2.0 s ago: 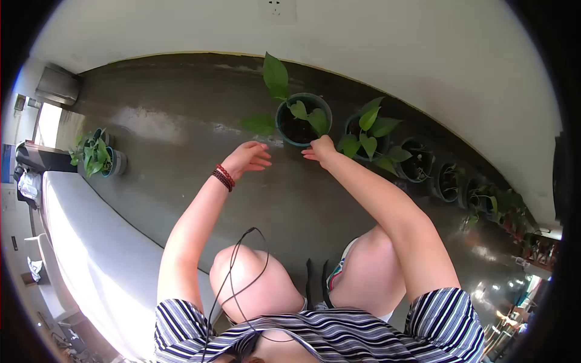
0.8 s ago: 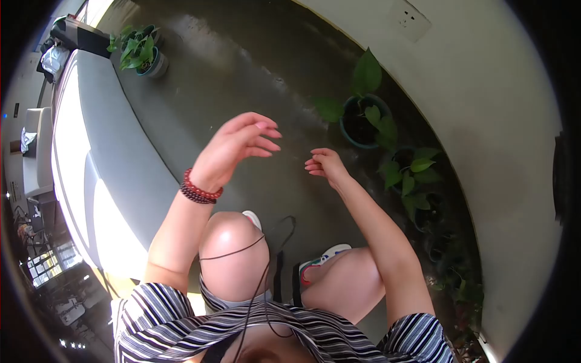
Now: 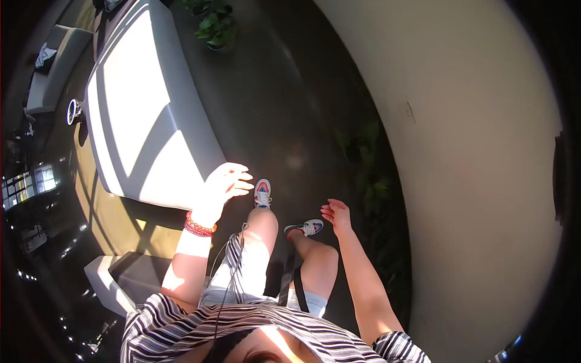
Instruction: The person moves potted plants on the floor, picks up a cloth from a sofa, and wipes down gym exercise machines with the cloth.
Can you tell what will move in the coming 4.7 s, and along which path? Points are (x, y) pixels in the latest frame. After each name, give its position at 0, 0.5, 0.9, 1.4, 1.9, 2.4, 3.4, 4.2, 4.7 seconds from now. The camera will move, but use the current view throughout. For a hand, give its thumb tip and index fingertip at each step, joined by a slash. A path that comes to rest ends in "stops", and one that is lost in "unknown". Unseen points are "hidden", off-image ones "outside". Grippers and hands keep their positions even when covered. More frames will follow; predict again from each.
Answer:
bushy green potted plant: (218, 33) (218, 33) (218, 33) (218, 33) (218, 33) (218, 33) (240, 41) (327, 82) (355, 115)
left hand: (234, 173)/(242, 170) (108, 188)/(117, 185) (84, 151)/(94, 148) (94, 51)/(96, 48) (143, 7)/(147, 10) (192, 32)/(191, 36) (224, 44)/(227, 44) (248, 41)/(251, 43) (256, 36)/(260, 40)
right hand: (332, 204)/(328, 200) (328, 187)/(322, 185) (331, 129)/(325, 130) (339, 29)/(325, 34) outside/(267, 4) (249, 23)/(250, 27) (256, 49)/(254, 50) (323, 98)/(330, 102) (350, 132)/(350, 132)

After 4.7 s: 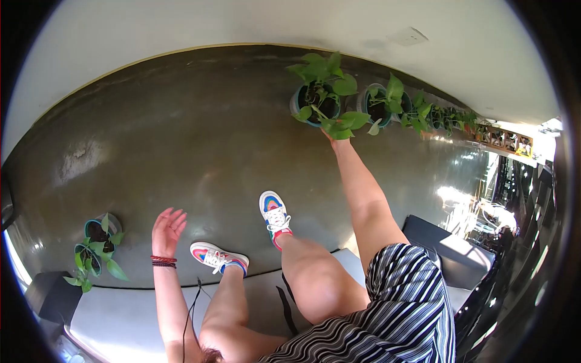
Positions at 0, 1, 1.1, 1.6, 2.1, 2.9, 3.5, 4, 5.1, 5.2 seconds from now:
bushy green potted plant: (317, 100) (330, 95) (330, 95) (330, 95) (330, 95) (330, 95) (330, 95) (330, 95) (328, 97) (326, 99)
broad-leaved plant in teal pot: (103, 234) (103, 234) (103, 234) (103, 234) (143, 199) (173, 180) (251, 108) (272, 93) stops
left hand: (166, 216)/(171, 208) (149, 232)/(155, 228) (144, 238)/(151, 234) (114, 242)/(116, 237) (148, 226)/(150, 222) (163, 214)/(165, 208) (160, 221)/(164, 218) (157, 224)/(162, 221) (150, 234)/(155, 231) (145, 237)/(151, 234)
right hand: (337, 117)/(334, 115) (325, 129)/(322, 132) (314, 136)/(312, 139) (201, 164)/(199, 165) (180, 185)/(178, 184) (195, 177)/(196, 176) (266, 120)/(263, 119) (282, 106)/(281, 106) (325, 116)/(318, 115) (326, 118)/(320, 118)

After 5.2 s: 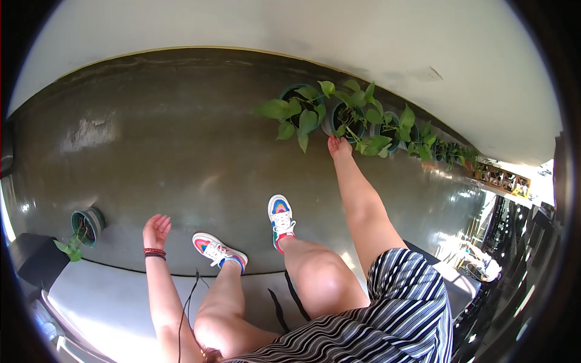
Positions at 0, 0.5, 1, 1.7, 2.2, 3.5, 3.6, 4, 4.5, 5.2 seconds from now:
sparse plant in green pot: (87, 226) (87, 226) (86, 226) (94, 223) (131, 173) (223, 98) (229, 96) (232, 97) (225, 99) (224, 101)
left hand: (153, 217)/(159, 215) (107, 237)/(115, 234) (92, 236)/(100, 234) (104, 225)/(104, 224) (144, 191)/(145, 193) (164, 197)/(166, 191) (164, 196)/(165, 189) (163, 198)/(165, 190) (156, 202)/(158, 195) (147, 207)/(148, 198)
right hand: (343, 136)/(337, 135) (322, 139)/(316, 143) (258, 157)/(258, 160) (242, 166)/(240, 168) (222, 176)/(221, 177) (237, 116)/(235, 117) (241, 114)/(239, 115) (242, 117)/(238, 116) (227, 123)/(220, 120) (223, 129)/(217, 139)

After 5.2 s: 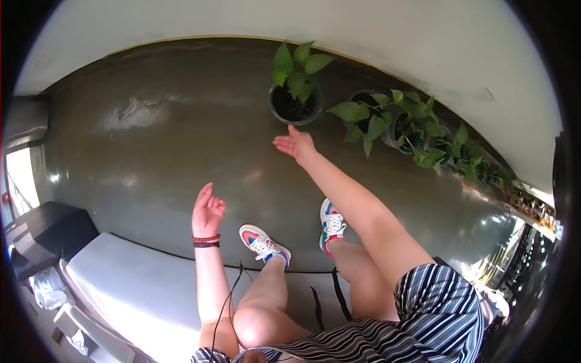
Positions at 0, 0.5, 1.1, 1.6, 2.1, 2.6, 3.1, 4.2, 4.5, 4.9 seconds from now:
left hand: (207, 192)/(209, 183) (223, 193)/(223, 185) (200, 311)/(196, 259) (542, 218)/(535, 234) (526, 264)/(519, 267) (491, 314)/(485, 313) (464, 340)/(471, 333) outside outside outside
right hand: (292, 124)/(284, 134) (315, 171)/(313, 173) (448, 233)/(438, 230) (475, 293)/(466, 298) (386, 359)/(383, 359) outside (405, 285)/(406, 278) (330, 344)/(330, 332) (405, 324)/(409, 306) (443, 243)/(435, 230)

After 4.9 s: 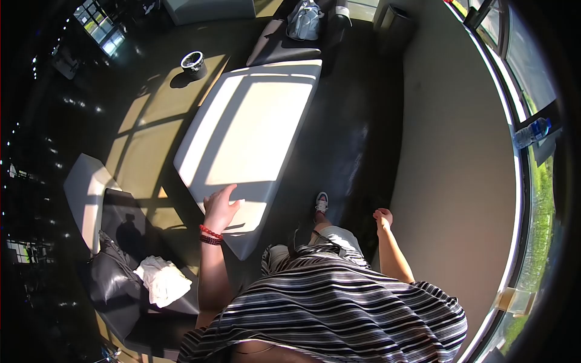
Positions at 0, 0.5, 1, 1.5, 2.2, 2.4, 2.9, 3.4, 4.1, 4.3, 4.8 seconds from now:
gray cloth: (342, 13) (342, 13) (342, 13) (342, 13) (342, 13) (342, 13) (341, 7) (341, 1) outside outside outside
left hand: (238, 202)/(232, 186) (367, 45)/(364, 28) outside outside (350, 10)/(337, 7) (347, 12)/(337, 6) (348, 12)/(338, 2) (345, 4)/outside outside outside outside
right hand: (376, 210)/(377, 208) (408, 157)/(407, 157) (392, 108)/(390, 109) (400, 83)/(397, 84) (381, 20)/(382, 23) (371, 16)/(371, 19) (371, 10)/(371, 13) (375, 6)/(374, 8) outside outside outside

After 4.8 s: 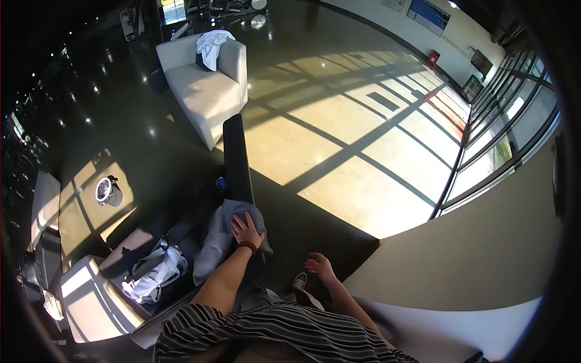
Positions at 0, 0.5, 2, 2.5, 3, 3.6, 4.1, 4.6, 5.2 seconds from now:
gray cloth: (243, 223) hidden (238, 124) (235, 118) (234, 109) (220, 61) (207, 60) (171, 74) (142, 90)
right hand: (308, 261)/(310, 255) (332, 227)/(329, 224) (329, 111)/(327, 114) (301, 96)/(299, 99) (246, 80)/(244, 82) (222, 60)/(221, 60) (213, 57)/(212, 64) (173, 71)/(172, 77) (142, 85)/(146, 89)

